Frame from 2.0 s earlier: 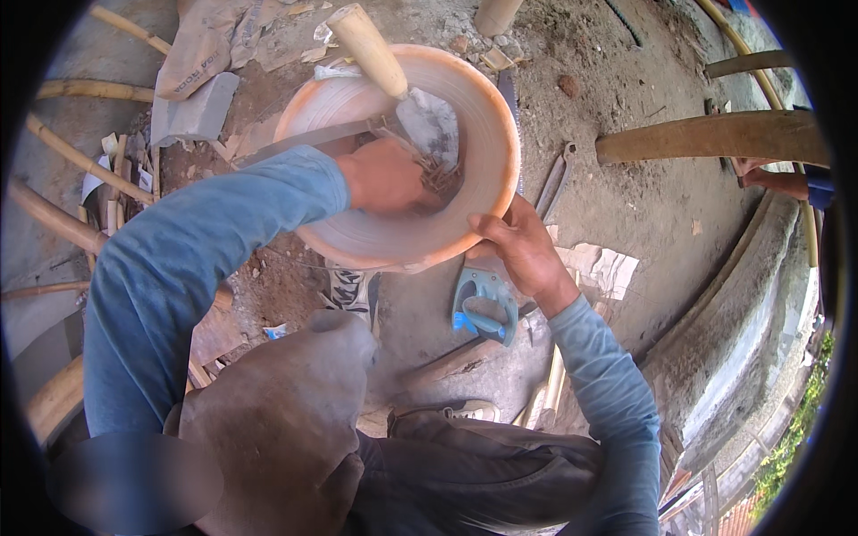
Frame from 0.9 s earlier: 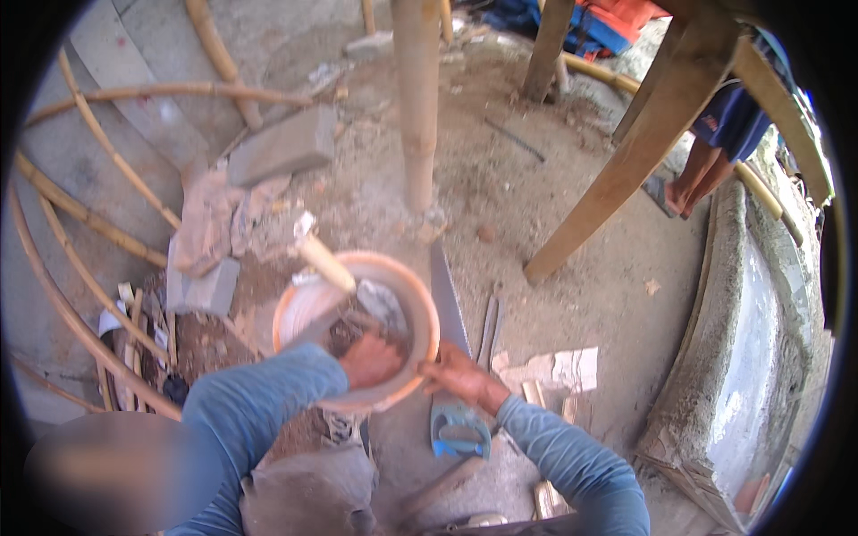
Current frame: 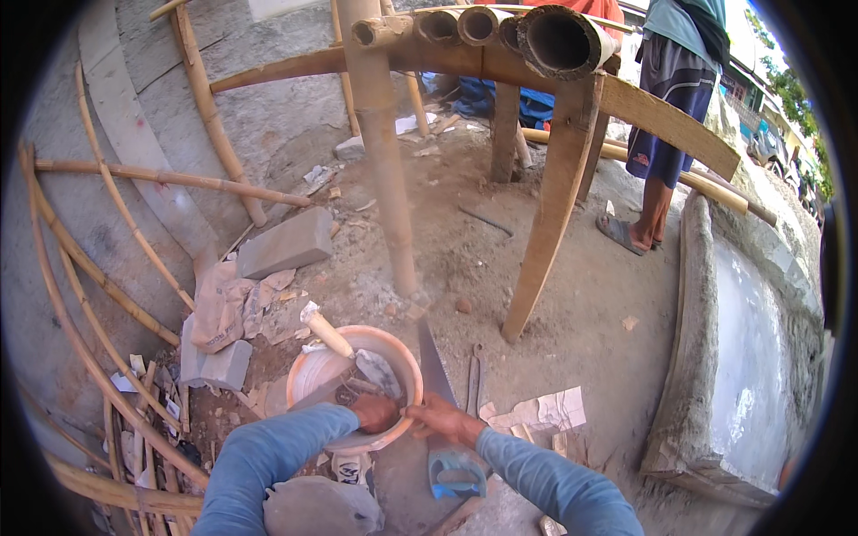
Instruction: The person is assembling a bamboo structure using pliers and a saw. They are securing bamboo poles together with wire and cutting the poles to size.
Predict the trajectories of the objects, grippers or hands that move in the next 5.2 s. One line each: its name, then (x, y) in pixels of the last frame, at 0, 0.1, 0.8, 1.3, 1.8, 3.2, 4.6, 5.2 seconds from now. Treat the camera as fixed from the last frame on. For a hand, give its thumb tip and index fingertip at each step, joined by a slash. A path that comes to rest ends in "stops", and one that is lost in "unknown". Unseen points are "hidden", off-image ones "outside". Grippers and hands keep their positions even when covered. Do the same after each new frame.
orange plastic bucket with tools and nails: (355, 386) (356, 386) (357, 383) (359, 387) (356, 390) (358, 387) (607, 322) (594, 308)
small metal nail: hidden hidden hidden hidden hidden hidden (429, 274) (458, 314)
left hand: (390, 419)/(385, 418) (391, 418)/(384, 417) (390, 415)/(389, 409) (380, 414)/(383, 415) (395, 415)/(394, 415) (387, 406)/(385, 405) (423, 292)/(422, 297) (452, 323)/(455, 323)
right hand: (401, 410)/(403, 406) (401, 411)/(402, 406) (402, 407)/(404, 405) (405, 410)/(410, 404) (404, 412)/(408, 407) (402, 405)/(402, 399) (641, 364)/(640, 358) (600, 369)/(601, 366)

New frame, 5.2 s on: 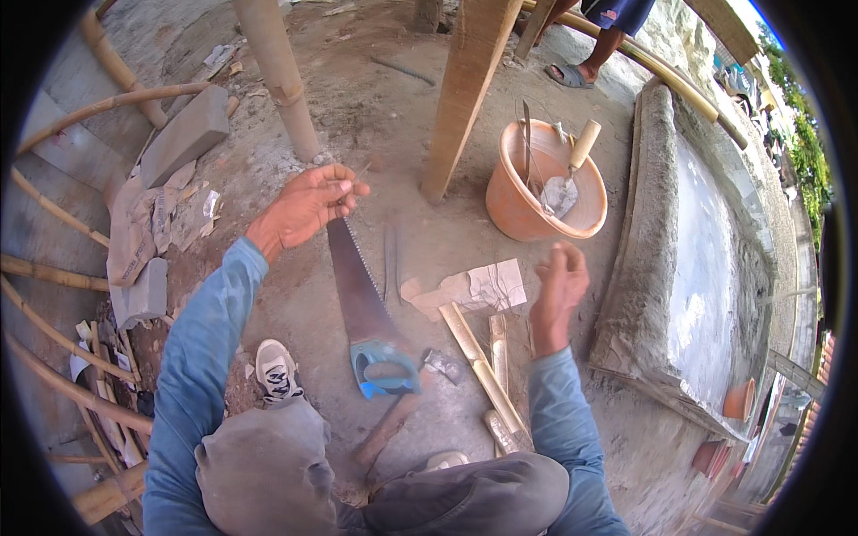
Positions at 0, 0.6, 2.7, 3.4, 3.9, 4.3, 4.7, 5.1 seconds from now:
small metal nail: (361, 173) (362, 276) hidden hidden hidden hidden hidden hidden
wooden-handled hatchet hammer: (399, 413) (399, 413) hidden hidden hidden hidden hidden outside
left hand: (352, 184)/(358, 184) (350, 284)/(357, 282) unknown
right hand: (546, 244)/(546, 240) (593, 265)/(635, 262) (523, 408)/(523, 407) (630, 381)/(644, 394) (683, 532)/(703, 520) (726, 374)/(792, 334) outside outside

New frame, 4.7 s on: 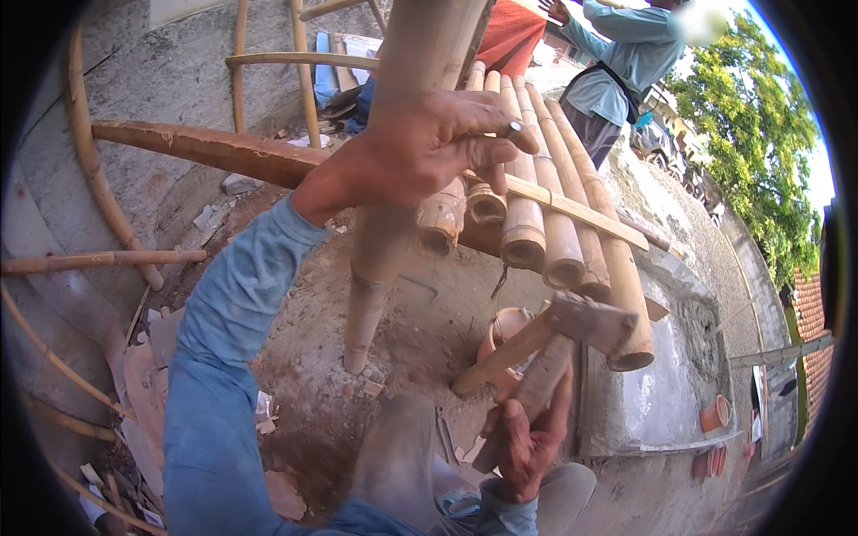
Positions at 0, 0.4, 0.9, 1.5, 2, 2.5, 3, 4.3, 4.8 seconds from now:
small metal nail: (513, 129) (500, 127) (492, 136) (486, 149) (469, 144) (479, 152) (483, 154) (479, 159) (489, 173)
wooden-handled hatchet hammer: (552, 364) (461, 295) (471, 396) (569, 375) (552, 211) (560, 205) (582, 211) (551, 207) (574, 218)
left hand: (513, 155)/(524, 147) (507, 150)/(508, 150) (499, 155)/(490, 150) (492, 160)/(481, 146) (481, 159)/(464, 154) (484, 165)/(472, 150) (487, 167)/(472, 149) (482, 169)/(471, 156) (481, 196)/(470, 158)
right hand: (514, 403)/(559, 358) (434, 344)/(471, 296) (463, 442)/(485, 392) (538, 441)/(561, 370) (535, 282)/(567, 218) (533, 262)/(575, 203) (553, 252)/(602, 194) (539, 262)/(570, 201) (549, 268)/(587, 200)

